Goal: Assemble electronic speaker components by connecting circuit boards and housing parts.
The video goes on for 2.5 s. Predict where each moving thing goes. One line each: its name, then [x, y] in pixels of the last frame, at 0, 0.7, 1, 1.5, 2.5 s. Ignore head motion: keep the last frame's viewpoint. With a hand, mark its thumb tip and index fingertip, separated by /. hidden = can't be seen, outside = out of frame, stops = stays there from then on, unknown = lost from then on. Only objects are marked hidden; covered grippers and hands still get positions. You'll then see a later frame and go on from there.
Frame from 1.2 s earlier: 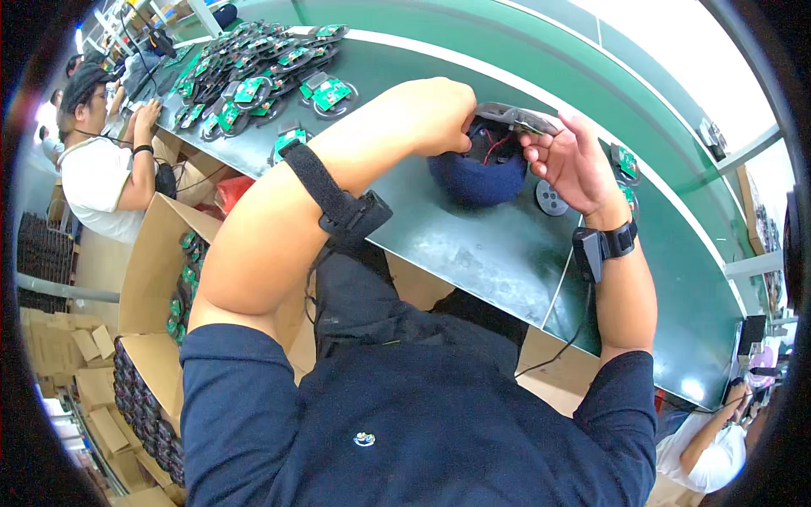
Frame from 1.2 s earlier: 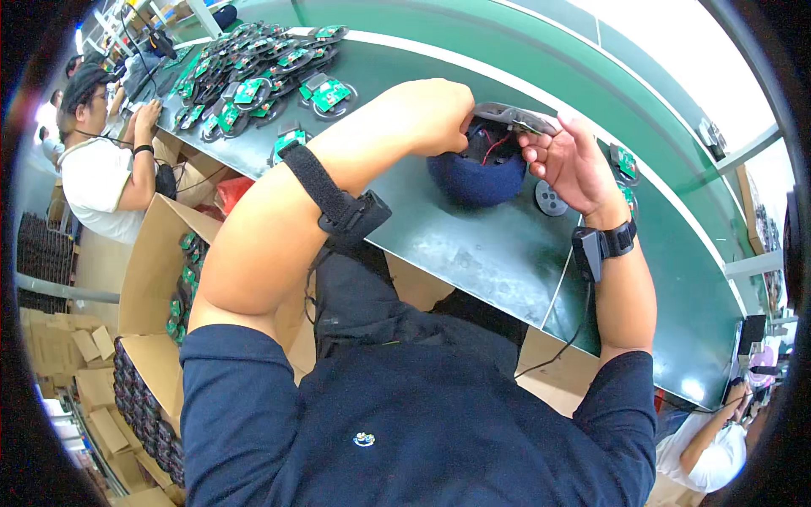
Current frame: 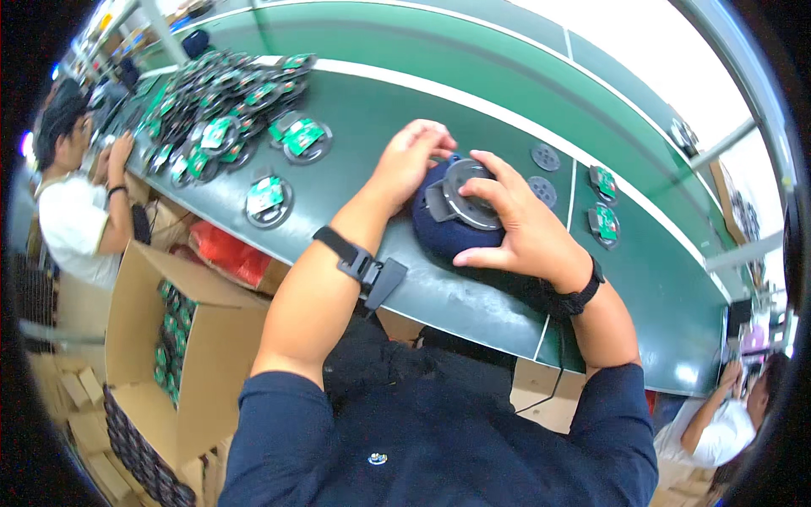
navy round speaker housing: [456, 218] [611, 132] [620, 149] [650, 162] [650, 162]
dark speaker cover with circuit board: [469, 195] [624, 116] [633, 137] [669, 154] [669, 154]
grey round button disc: [532, 233] [532, 233] [532, 233] [532, 233] [434, 71]
left hand: [438, 130]/[447, 137] [450, 158]/[441, 156] [449, 169]/[440, 166] [507, 255]/[511, 214] [429, 79]/[413, 65]
right hand: [462, 262]/[464, 189] [603, 139]/[630, 107] [617, 157]/[641, 128] [559, 270]/[547, 282] [509, 356]/[484, 349]

